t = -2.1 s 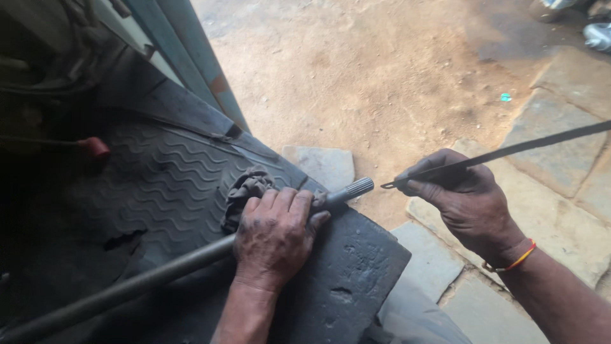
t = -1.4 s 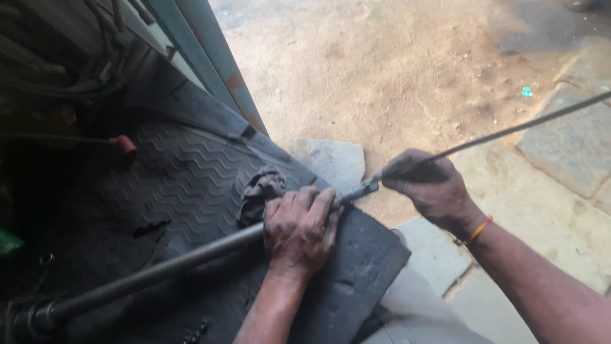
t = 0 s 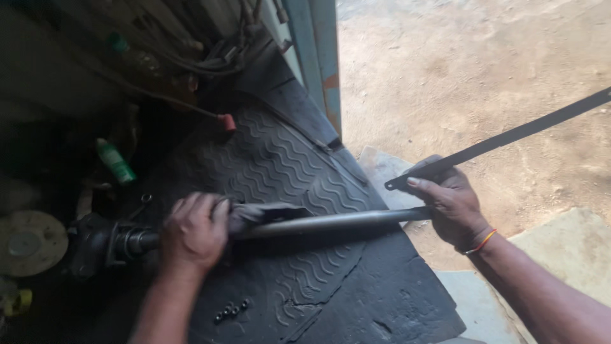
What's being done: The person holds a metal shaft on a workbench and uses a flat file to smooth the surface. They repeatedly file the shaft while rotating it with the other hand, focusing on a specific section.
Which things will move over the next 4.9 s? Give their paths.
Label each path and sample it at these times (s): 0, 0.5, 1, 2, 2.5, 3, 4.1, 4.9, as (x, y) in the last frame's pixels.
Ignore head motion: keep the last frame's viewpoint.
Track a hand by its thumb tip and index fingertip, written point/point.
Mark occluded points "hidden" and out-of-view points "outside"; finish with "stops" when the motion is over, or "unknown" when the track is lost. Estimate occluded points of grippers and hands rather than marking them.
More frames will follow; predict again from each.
splined metal axle shaft: (256, 231) (217, 255) (226, 255) (222, 258) (216, 259) (213, 264) (215, 262) (209, 267)
flat hacksaw blade: (506, 138) (453, 121) (493, 139) (479, 113) (466, 132) (479, 128) (468, 114) (446, 111)
grey cloth rag: (253, 214) (227, 223) (225, 223) (251, 206) stops
left hand: (227, 198)/(221, 199) (191, 240)/(177, 258) (216, 229)/(203, 230) (322, 194)/(304, 208) (312, 194)/(302, 206) stops
right hand: (411, 181)/(410, 175) (382, 170)/(378, 164) (415, 162)/(415, 156) (396, 186)/(394, 177) (385, 193)/(384, 182) (394, 185)/(395, 177) (389, 183)/(387, 171) (367, 190)/(369, 179)

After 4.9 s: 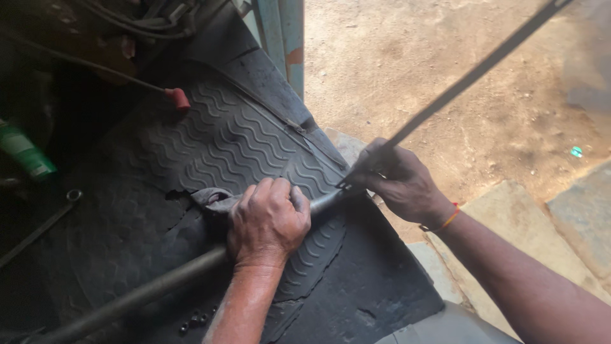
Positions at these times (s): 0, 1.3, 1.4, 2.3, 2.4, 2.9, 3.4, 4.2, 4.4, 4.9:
splined metal axle shaft: (177, 277) (169, 285) (171, 284) (165, 283) (171, 284) (164, 280) (172, 275) (178, 275) stops
flat hacksaw blade: (449, 96) (435, 88) (436, 89) (446, 92) (447, 95) (516, 107) (466, 91) (475, 90) (475, 98) (485, 96)
left hand: (295, 189)/(286, 198) (297, 190)/(287, 194) (296, 187)/(286, 195) (299, 190)/(291, 196) (303, 190)/(293, 196) (334, 213)/(302, 205) stops
right hand: (357, 180)/(360, 169) (350, 156)/(346, 162) (352, 159)/(348, 163) (358, 158)/(349, 160) (365, 153)/(355, 153) (425, 159)/(419, 145) (387, 152)/(394, 150) (380, 161)/(386, 153) (370, 176)/(375, 169) (389, 153)/(395, 151)

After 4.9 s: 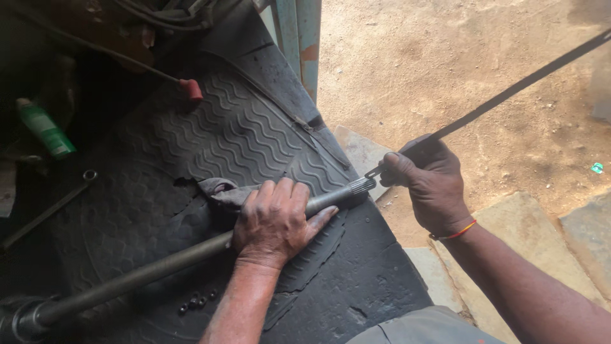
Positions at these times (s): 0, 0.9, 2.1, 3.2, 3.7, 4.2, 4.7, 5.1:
splined metal axle shaft: (177, 262) (178, 259) (175, 265) (157, 305) (156, 305) (155, 304) (160, 298) (160, 299)
flat hacksaw blade: (489, 104) (491, 93) (469, 85) (493, 162) (515, 149) (495, 148) (508, 146) (516, 134)
grey cloth rag: (225, 193) (225, 193) (225, 192) (173, 236) stops
left hand: (333, 211)/(300, 203) (336, 212)/(301, 204) (330, 220)/(294, 204) (249, 272)/(233, 255) (252, 266)/(226, 255) (251, 270)/(228, 256) stops
right hand: (390, 156)/(396, 155) (394, 152)/(401, 152) (359, 169)/(368, 165) (398, 184)/(405, 179) (389, 185)/(396, 178) (382, 188)/(391, 183) (393, 180)/(400, 175) (391, 179)/(399, 176)

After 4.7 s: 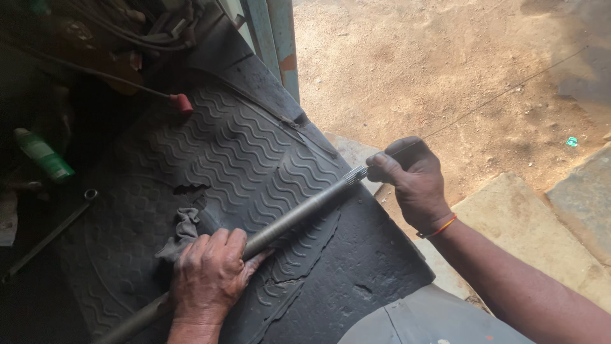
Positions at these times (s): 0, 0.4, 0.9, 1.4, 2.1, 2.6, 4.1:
flat hacksaw blade: (473, 111) (477, 99) (442, 116) (458, 103) (460, 101) (483, 98) (483, 100)
right hand: (378, 158)/(384, 153) (377, 158)/(383, 154) (367, 164)/(373, 160) (365, 166)/(373, 160) (374, 159)/(381, 152) (376, 160)/(385, 153) (383, 151)/(392, 145)

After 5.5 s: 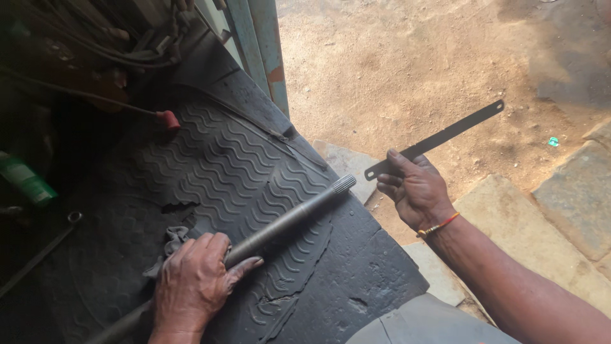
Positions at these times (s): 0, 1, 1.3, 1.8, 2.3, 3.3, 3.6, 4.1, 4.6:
splined metal axle shaft: (164, 302) (180, 269) (185, 266) (180, 276) (169, 289) (133, 322) (133, 315) (138, 321) (136, 310)
flat hacksaw blade: (435, 140) (466, 120) (463, 121) (501, 120) (451, 124) (317, 116) (327, 114) (323, 120) (313, 121)
grey cloth rag: (172, 248) (259, 191) (264, 186) (314, 97) (178, 234) (165, 246) (31, 315) hidden hidden
left hand: (259, 260)/(220, 256) (333, 184)/(331, 167) (345, 174)/(338, 174) (344, 98)/(340, 111) (220, 280)/(190, 266) (184, 268)/(173, 256) (121, 288)/(115, 277) (183, 240)/(176, 234) (198, 220)/(190, 216)
right hand: (394, 153)/(398, 158) (405, 159)/(405, 159) (403, 162)/(403, 162) (439, 150)/(442, 147) (403, 175)/(404, 175) (339, 169)/(334, 159) (341, 168)/(336, 159) (349, 166)/(340, 161) (342, 159)/(338, 175)

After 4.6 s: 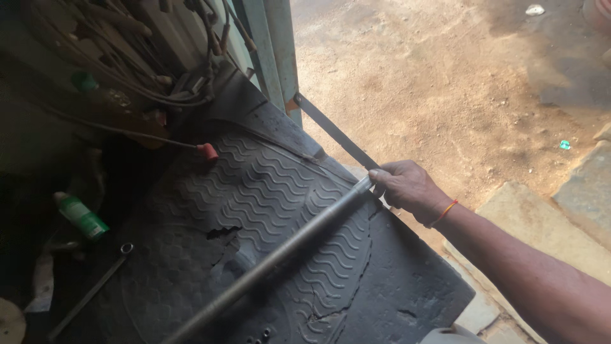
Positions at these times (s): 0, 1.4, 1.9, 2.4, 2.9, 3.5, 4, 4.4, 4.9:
splined metal axle shaft: (205, 314) outside (227, 327) (258, 286) (255, 282) (245, 280) (241, 284) (242, 285) (237, 288)
flat hacksaw blade: (342, 140) (473, 116) (521, 131) (467, 106) (464, 105) (469, 98) (447, 105) (460, 101) (460, 97)
grey cloth rag: hidden hidden (239, 260) (248, 250) (246, 247) (240, 246) stops
left hand: (247, 234)/(238, 231) (216, 237)/(201, 248) (334, 202)/(303, 213) (335, 195)/(312, 207) (321, 193)/(310, 206) (348, 206)/(315, 209) (350, 207)/(313, 211) (350, 208)/(315, 210) (349, 210)/(313, 215)
right hand: (371, 172)/(368, 188) (467, 173)/(449, 168) (448, 162)/(446, 159) (411, 144)/(408, 145) (408, 144)/(406, 143) (398, 147)/(399, 146) (385, 157)/(385, 156) (398, 143)/(398, 144) (394, 144)/(394, 145)

